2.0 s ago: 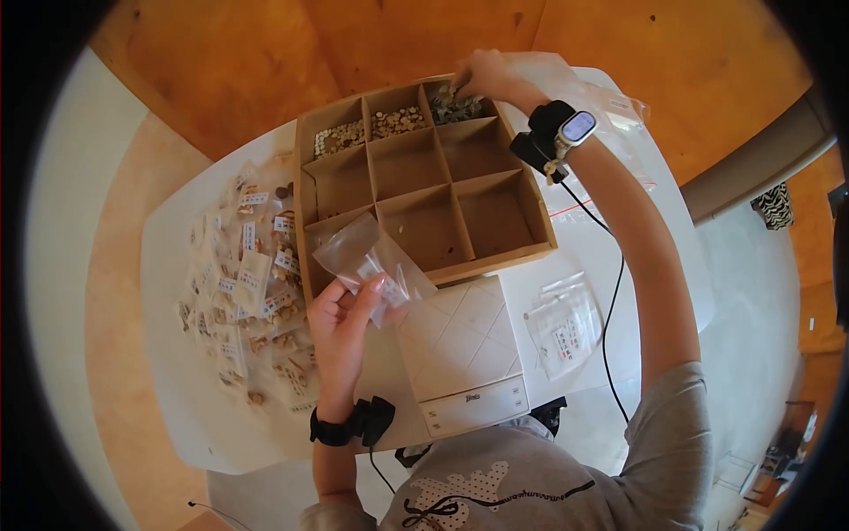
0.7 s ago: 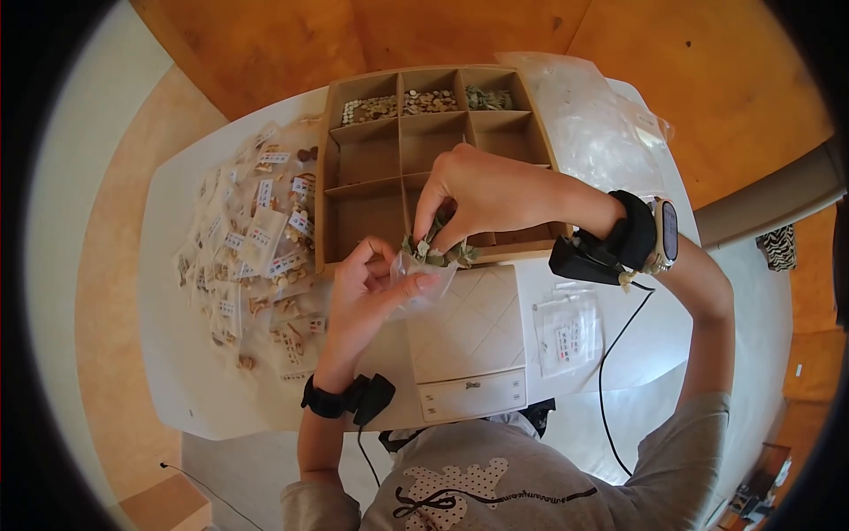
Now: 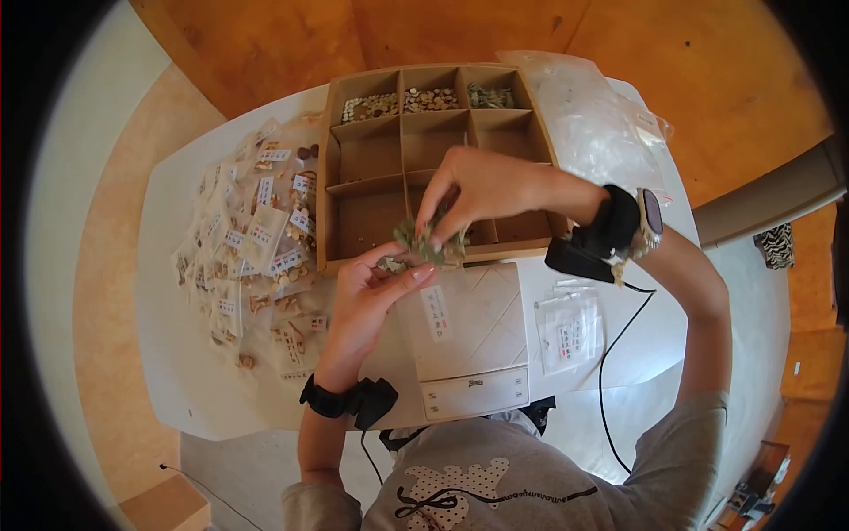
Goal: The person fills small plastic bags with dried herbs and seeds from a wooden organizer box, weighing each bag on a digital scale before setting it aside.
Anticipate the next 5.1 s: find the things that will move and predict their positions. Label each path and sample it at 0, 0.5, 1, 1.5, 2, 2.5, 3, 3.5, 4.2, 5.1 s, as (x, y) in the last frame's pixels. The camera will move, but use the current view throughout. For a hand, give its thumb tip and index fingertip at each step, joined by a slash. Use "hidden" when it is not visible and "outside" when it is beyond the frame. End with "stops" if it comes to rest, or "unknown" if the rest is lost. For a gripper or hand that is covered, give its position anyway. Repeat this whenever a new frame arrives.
small clear zip bag with label: (432, 299) (437, 301) (463, 279) (532, 102) (510, 100) (368, 266) (343, 229) (358, 265) (373, 262) (392, 260)
bunch of dried green leaves: (428, 244) (483, 94) hidden hidden hidden hidden hidden hidden hidden hidden
left hand: (425, 270)/(426, 243) (424, 272)/(429, 244) (439, 237)/(450, 219) (508, 47)/(485, 44) (485, 86)/(478, 76) (339, 264)/(338, 259) (316, 227)/(331, 220) (333, 254)/(338, 235) (381, 270)/(346, 231) (395, 277)/(355, 225)
right hand: (439, 235)/(421, 227) (491, 90)/(476, 71) (471, 283)/(466, 247) (551, 92)/(541, 101) (509, 77)/(500, 70) (481, 298)/(474, 283) (494, 91)/(485, 91) (605, 293)/(592, 269) (493, 111)/(481, 101) (406, 104)/(403, 104)

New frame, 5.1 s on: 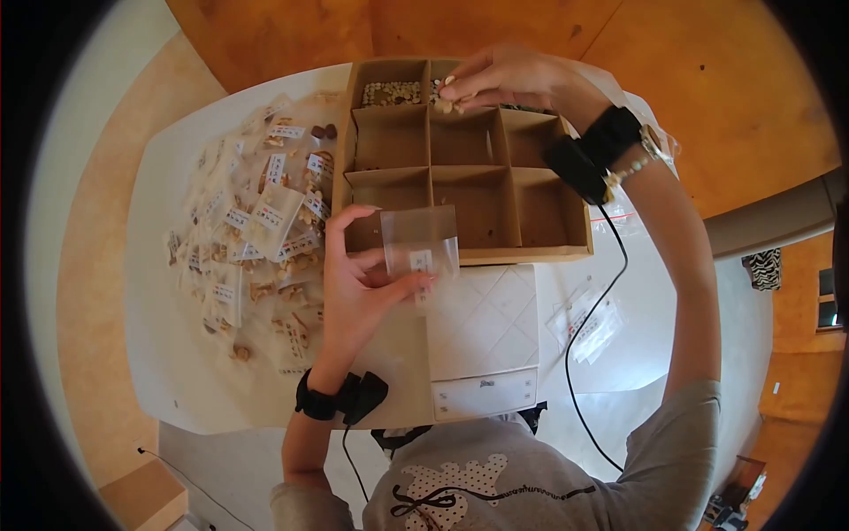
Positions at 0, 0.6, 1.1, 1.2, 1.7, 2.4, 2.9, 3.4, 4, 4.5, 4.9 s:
small clear zip bag with label: (421, 255) (423, 267) (424, 282) (424, 283) (421, 279) (426, 293) (334, 242) (305, 235) (312, 235) (320, 242) (362, 260)
pinch of round tan herb slices: (446, 98) (431, 228) (410, 257) (409, 253) (410, 242) (410, 264) (331, 252) (306, 244) (315, 246) (323, 253) (364, 277)
left hand: (423, 273)/(382, 214) (423, 274)/(421, 249) (430, 281)/(379, 217) (426, 276)/(377, 210) (408, 253)/(378, 208) (403, 270)/(391, 226) (290, 231)/(297, 208) (248, 228)/(251, 206) (262, 224)/(262, 201) (270, 225)/(271, 202) (318, 228)/(326, 204)
right hand: (448, 93)/(440, 93) (431, 241)/(425, 225) (424, 268)/(410, 256) (424, 265)/(410, 256) (425, 260)/(409, 241) (425, 272)/(411, 253) (449, 197)/(454, 184) (453, 236)/(451, 233) (372, 248)/(399, 239) (382, 245)/(371, 229) (358, 215)/(348, 196)

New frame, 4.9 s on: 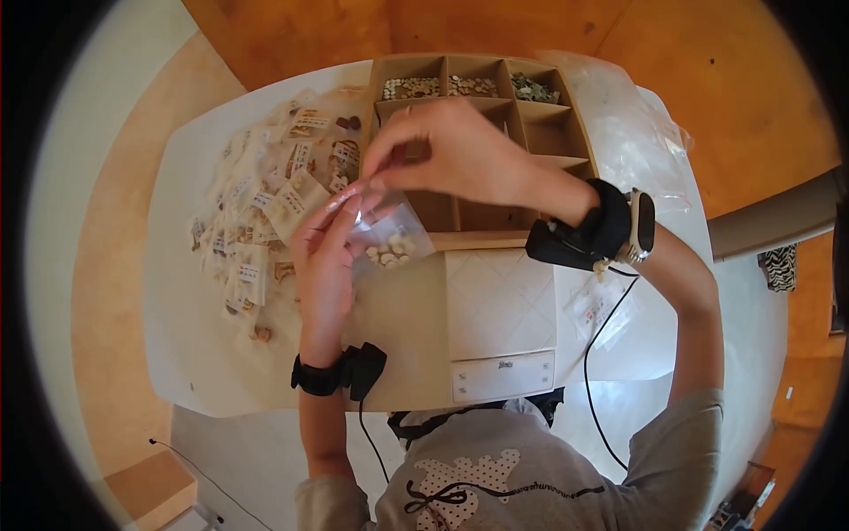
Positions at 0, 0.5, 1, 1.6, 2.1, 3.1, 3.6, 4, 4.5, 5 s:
small clear zip bag with label: (387, 234) (470, 255) (488, 269) (462, 256) hidden hidden hidden hidden hidden hidden
small clear zip bag with label: hidden hidden hidden hidden hidden (614, 351) (617, 330) (595, 286) (563, 322) (438, 228)
pinch of round tan herb slices: (389, 250) (471, 273) (486, 279) (463, 267) hidden hidden hidden hidden hidden hidden
left hand: (346, 204)/(353, 184) (445, 247)/(447, 220) (445, 250)/(454, 242) (438, 243)/(419, 206) (371, 252)/(358, 207) (600, 374)/(612, 359) (621, 308)/(610, 312) (580, 277)/(576, 279) (556, 332)/(560, 307) (451, 237)/(450, 233)
right hand: (385, 188)/(375, 171) (489, 241)/(487, 234) (510, 234)/(499, 234) (524, 216)/(517, 187) (622, 372)/(631, 315) (611, 378)/(653, 332) (615, 372)/(659, 329) (621, 358)/(670, 323) (590, 325)/(591, 298) (550, 86)/(543, 73)

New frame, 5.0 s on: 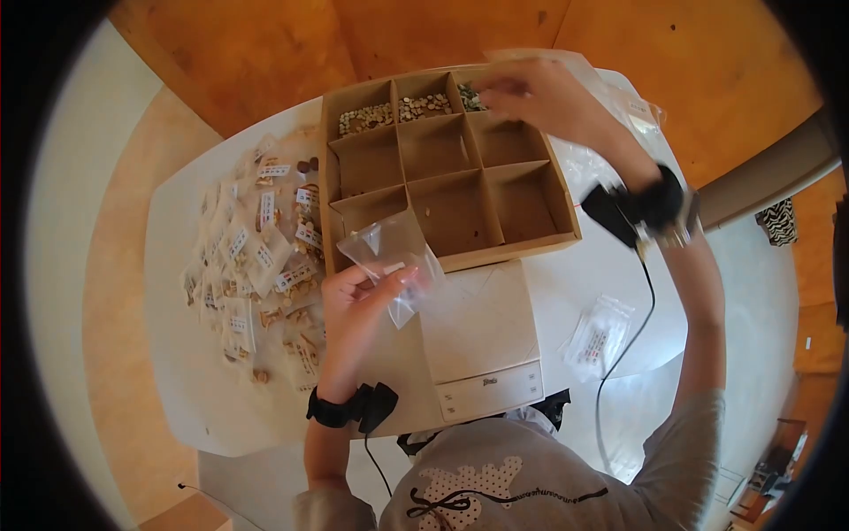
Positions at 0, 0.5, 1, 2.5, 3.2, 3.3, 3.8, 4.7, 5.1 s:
small clear zip bag with label: (394, 265) (387, 258) (387, 256) (418, 290) (443, 293) (443, 293) (412, 264) (420, 279) (410, 270)
pinch of round tan herb slices: hidden (403, 112) (411, 93) (406, 247) (419, 274) (422, 280) (431, 298) (427, 297) (414, 291)
left hand: (407, 273)/(408, 267) (398, 268)/(402, 262) (391, 266)/(395, 257) (423, 289)/(418, 262) (436, 297)/(419, 271) (435, 296)/(418, 265) (414, 271)/(414, 241) (376, 257)/(400, 233) (364, 256)/(389, 222)
right hand: (486, 98)/(479, 84) (405, 122)/(399, 112) (410, 100)/(408, 97) (415, 257)/(401, 243) (443, 283)/(428, 271) (439, 279)/(424, 267) (409, 116)/(409, 101) (418, 252)/(402, 240) (403, 211)/(413, 174)

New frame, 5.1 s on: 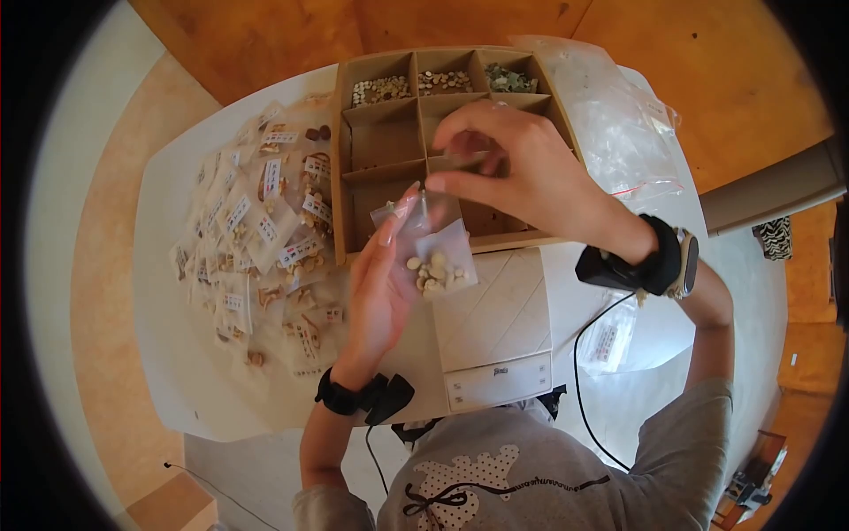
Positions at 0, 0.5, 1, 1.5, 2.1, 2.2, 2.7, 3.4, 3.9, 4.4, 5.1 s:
small clear zip bag with label: (432, 250) (445, 264) (464, 301) hidden hidden hidden hidden hidden hidden hidden hidden
small clear zip bag with label: hidden hidden hidden hidden hidden hidden hidden hidden (612, 323) (619, 319) (678, 285)
pinch of round tan herb slices: (435, 272) (461, 287) (490, 317) hidden hidden hidden hidden hidden hidden hidden hidden
left hand: (384, 231)/(411, 197) (424, 251)/(428, 229) (459, 310)/(450, 285) (237, 236)/(216, 217) (595, 381)/(614, 332) (595, 377)/(614, 324) (598, 348)/(624, 305) (594, 327)/(619, 305) (593, 346)/(622, 307) (588, 391)/(629, 324) (655, 354)/(647, 307)
right hand: (440, 183)/(451, 145) (482, 242)/(477, 242) (513, 301)/(509, 288) (625, 165)/(607, 121) (731, 141)/(704, 109) (751, 190)/(732, 158) (598, 347)/(633, 299) (606, 348)/(636, 308) (611, 344)/(629, 310) (635, 332)/(625, 316) (706, 303)/(674, 285)

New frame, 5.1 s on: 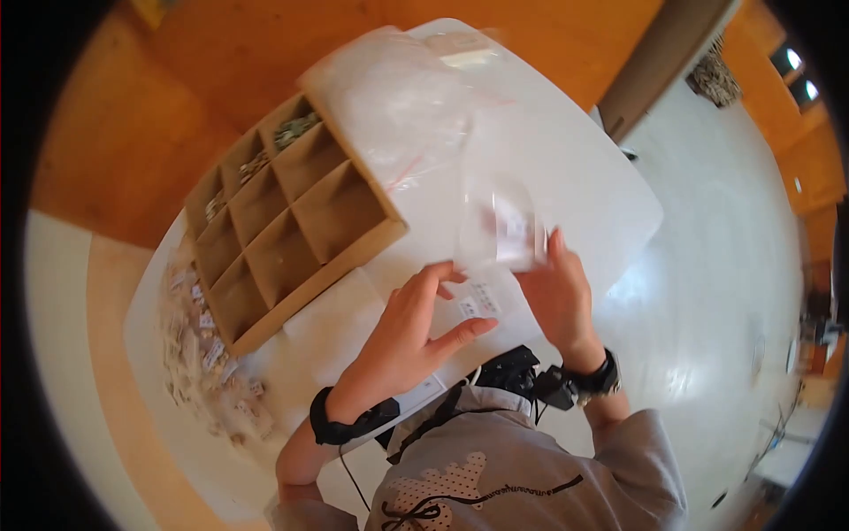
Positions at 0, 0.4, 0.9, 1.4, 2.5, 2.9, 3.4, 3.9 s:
small clear zip bag with label: (501, 228) (375, 330) (247, 307) (228, 301) (246, 307) (248, 311) (215, 317) (215, 327)
pinch of round tan herb slices: hidden hidden hidden hidden (207, 282) (214, 303) (223, 329) hidden
left hand: (492, 330)/(468, 277) (346, 360)/(337, 359) (255, 316)/(264, 314) (222, 310)/(239, 291) (254, 318)/(258, 307) (255, 319)/(248, 298) (194, 327)/(208, 279) (231, 335)/(216, 282)
right hand: (558, 227)/(501, 230) (383, 333)/(380, 317) (232, 204)/(230, 195) (267, 161)/(263, 159) (217, 302)/(212, 298) (221, 319)/(217, 319) (249, 177)/(253, 171) (243, 180)/(240, 173)

